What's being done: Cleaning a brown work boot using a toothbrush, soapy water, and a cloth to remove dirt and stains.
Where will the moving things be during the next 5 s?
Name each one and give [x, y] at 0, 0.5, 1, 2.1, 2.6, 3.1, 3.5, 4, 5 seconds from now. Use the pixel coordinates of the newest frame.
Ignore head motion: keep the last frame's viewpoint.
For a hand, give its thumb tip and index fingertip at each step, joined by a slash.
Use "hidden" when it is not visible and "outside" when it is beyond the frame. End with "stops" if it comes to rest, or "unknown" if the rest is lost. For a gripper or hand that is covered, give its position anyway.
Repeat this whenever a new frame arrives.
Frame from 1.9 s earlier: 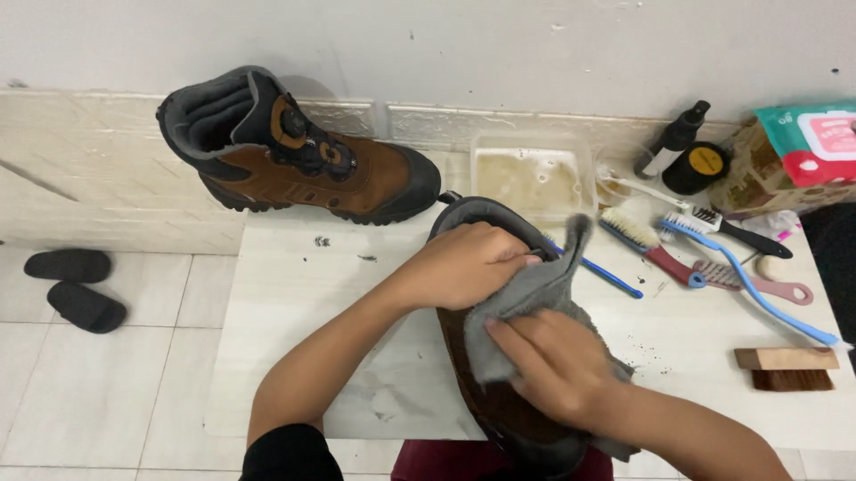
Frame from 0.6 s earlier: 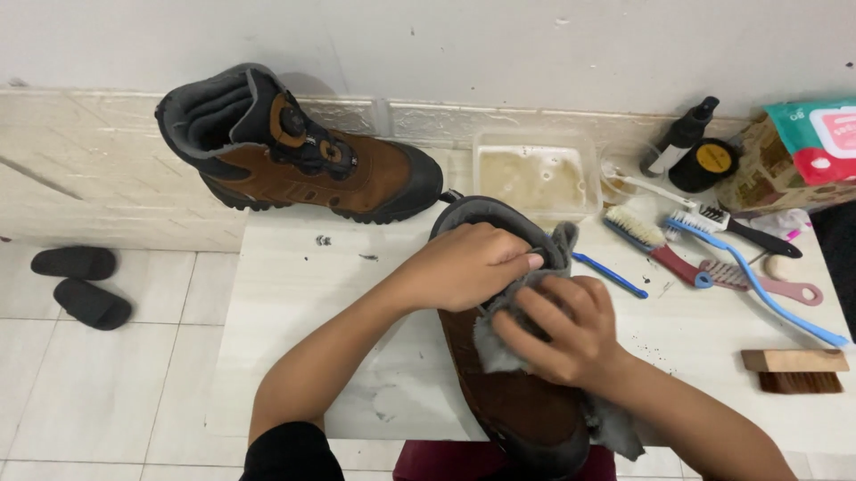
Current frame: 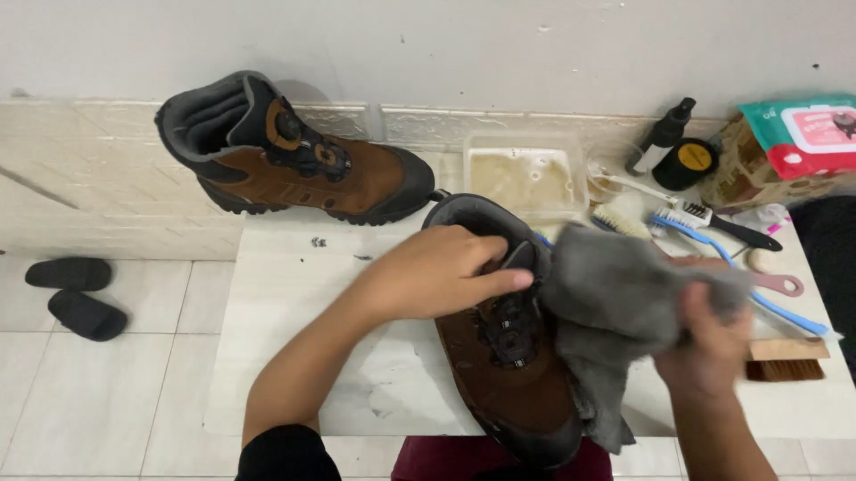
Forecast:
brown work boot: [506, 334] [497, 324] [528, 343] [482, 322] [478, 323] [468, 327] [469, 333] [475, 330] [477, 328]
gray cloth: [618, 305] [698, 363] [633, 309] stops
small dark blue toothbrush: [543, 240] [543, 240] [591, 252] [574, 182] [569, 205] [466, 262] [466, 278] [493, 261] [509, 256]
left hand: [531, 278]/[473, 287] [451, 319]/[452, 282] [511, 349]/[528, 291] [461, 240]/[467, 206] [470, 267]/[406, 266] [464, 249]/[408, 265] [466, 262]/[411, 285] [466, 257]/[415, 288] [476, 281]/[425, 299]
right hand: [693, 287]/[695, 271] [771, 343]/[781, 320] [621, 275]/[620, 263] [617, 175]/[603, 181] [597, 196]/[604, 196] [505, 257]/[517, 233] [499, 272]/[507, 250] [517, 259]/[527, 235] [526, 270]/[541, 244]

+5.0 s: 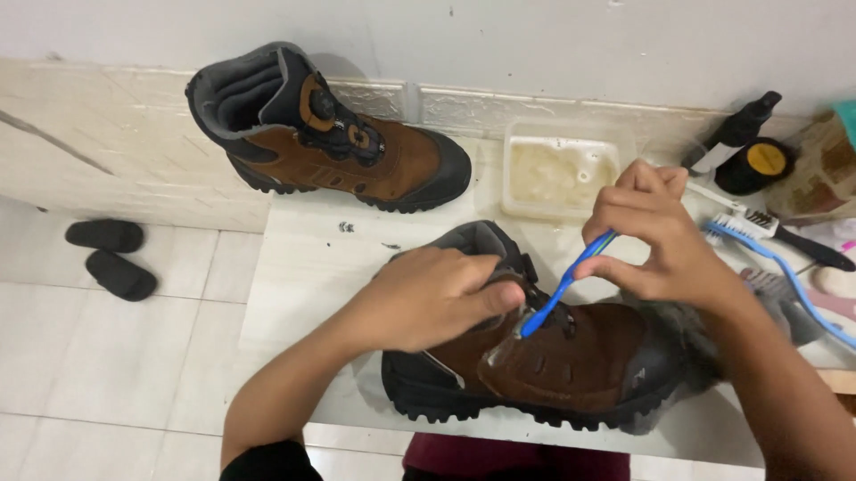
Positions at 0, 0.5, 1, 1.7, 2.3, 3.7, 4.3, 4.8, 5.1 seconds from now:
brown work boot: [516, 343] [522, 337] [485, 270] [508, 290] [504, 280] [511, 284] [510, 294] [495, 297] [487, 287]
small dark blue toothbrush: [570, 277] [582, 270] [619, 176] [544, 284] [534, 283] [551, 266] [549, 260] [519, 294] [537, 288]
left hand: [521, 294]/[460, 304] [505, 271]/[452, 284] [454, 217]/[409, 241] [495, 273]/[470, 266] [486, 264]/[466, 255] [485, 270]/[469, 250] [489, 270]/[475, 240] [482, 261]/[472, 231] [471, 238]/[462, 216]
right hand: [572, 280]/[590, 253] [584, 262]/[600, 243] [622, 170]/[655, 166] [548, 290]/[559, 253] [524, 303]/[546, 261] [549, 275]/[562, 236] [540, 260]/[575, 227] [513, 297]/[540, 259] [522, 303]/[558, 267]

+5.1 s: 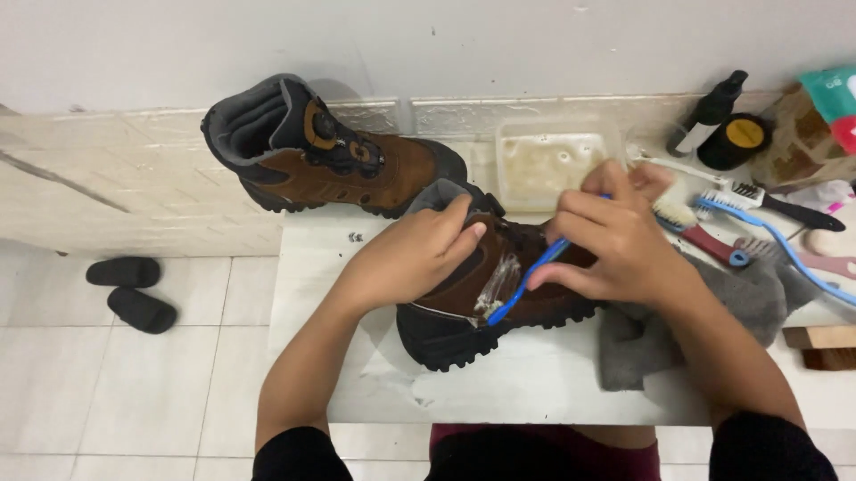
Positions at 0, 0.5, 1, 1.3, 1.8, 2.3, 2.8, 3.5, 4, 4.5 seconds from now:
brown work boot: [492, 275] [497, 275] [511, 281] [513, 280] [517, 276] [515, 266] [528, 276] [528, 261] [519, 256] [518, 253]
small dark blue toothbrush: [538, 270] [554, 254] [545, 240] [546, 225] [552, 222] [557, 235] [620, 148] [618, 200] [549, 248] [542, 250]
left hand: [473, 230]/[463, 213] [477, 234]/[463, 213] [485, 245]/[467, 219] [488, 245]/[468, 222] [492, 247]/[467, 222] [494, 246]/[463, 230] [514, 288]/[488, 258] [507, 231]/[460, 234] [500, 222]/[475, 205] [507, 227]/[481, 204]
right hand: [525, 285]/[555, 249] [544, 268]/[580, 232] [539, 241]/[562, 208] [541, 227]/[562, 195] [548, 220]/[571, 191] [559, 242]/[571, 210] [628, 142]/[660, 134] [622, 204]/[631, 178] [539, 255]/[558, 222] [534, 253]/[560, 222]

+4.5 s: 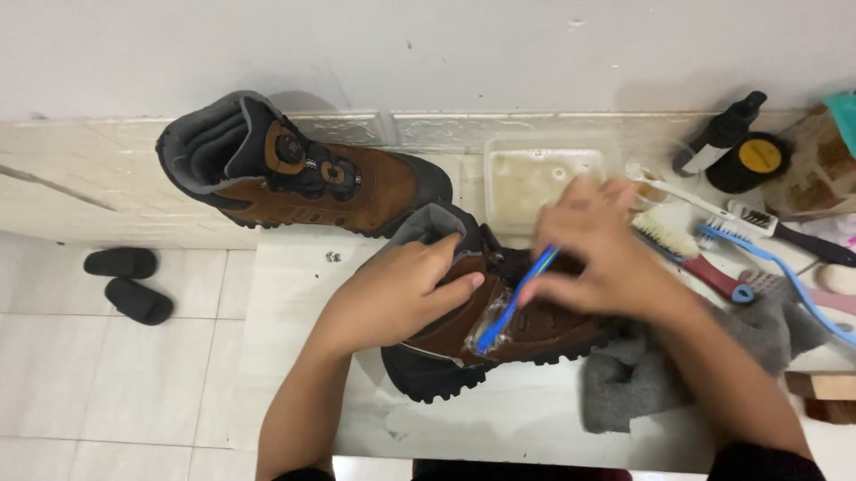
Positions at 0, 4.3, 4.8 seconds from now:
brown work boot: [490, 305] [487, 289] [510, 287]
small dark blue toothbrush: [519, 297] [536, 265] [632, 184]
left hand: [476, 281]/[455, 243] outside [450, 263]/[417, 278]
right hand: [510, 301]/[541, 265] [535, 269]/[561, 239] [630, 190]/[676, 164]

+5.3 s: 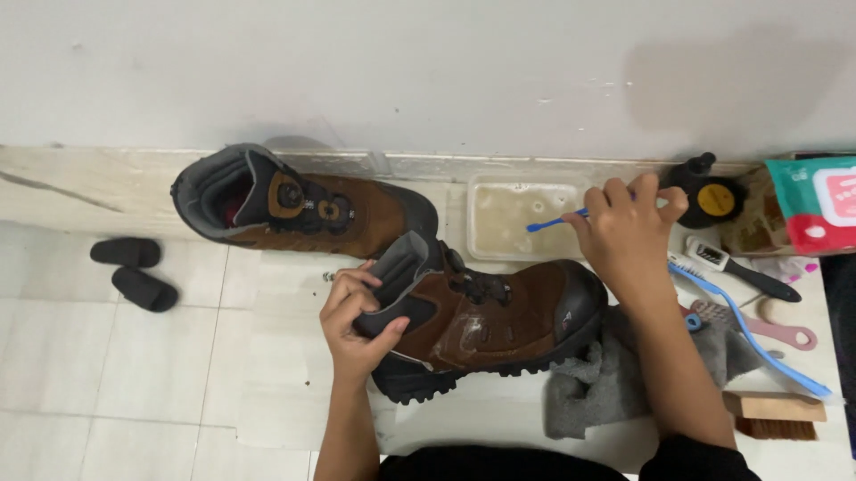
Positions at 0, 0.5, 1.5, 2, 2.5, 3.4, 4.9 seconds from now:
small dark blue toothbrush: [568, 218] [512, 294] [492, 317] [485, 327] [507, 308] [510, 322] [527, 288]
left hand: [410, 312]/[376, 320] [409, 319]/[379, 329] [417, 334]/[384, 345] stops
right hand: [577, 222]/[596, 212] [505, 300]/[532, 271] [484, 319]/[509, 289] [475, 332]/[501, 300] [499, 312]/[526, 278] [498, 332]/[520, 297] [520, 293]/[548, 264]

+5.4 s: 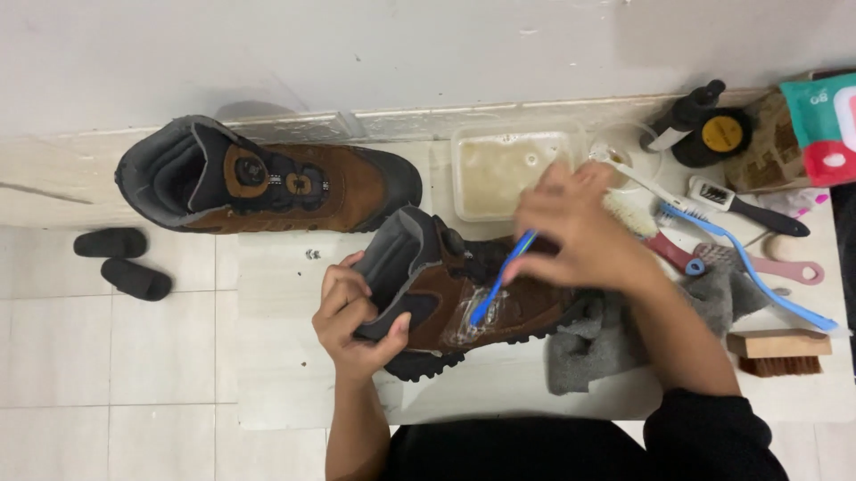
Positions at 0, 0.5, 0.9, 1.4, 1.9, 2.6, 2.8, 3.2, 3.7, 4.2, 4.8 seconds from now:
small dark blue toothbrush: [504, 274] [484, 302] [511, 246] [495, 289] [498, 292] [515, 265] [519, 263] [556, 162] [531, 233] [506, 296] [500, 289]
right hand: [498, 279]/[526, 244] [477, 306]/[500, 267] [502, 249]/[535, 215] [488, 291]/[513, 254] [487, 298]/[510, 261] [511, 267]/[534, 230] [508, 263]/[531, 224] [558, 159]/[589, 145] [534, 246]/[553, 209] [499, 299]/[521, 261] [493, 299]/[522, 263]

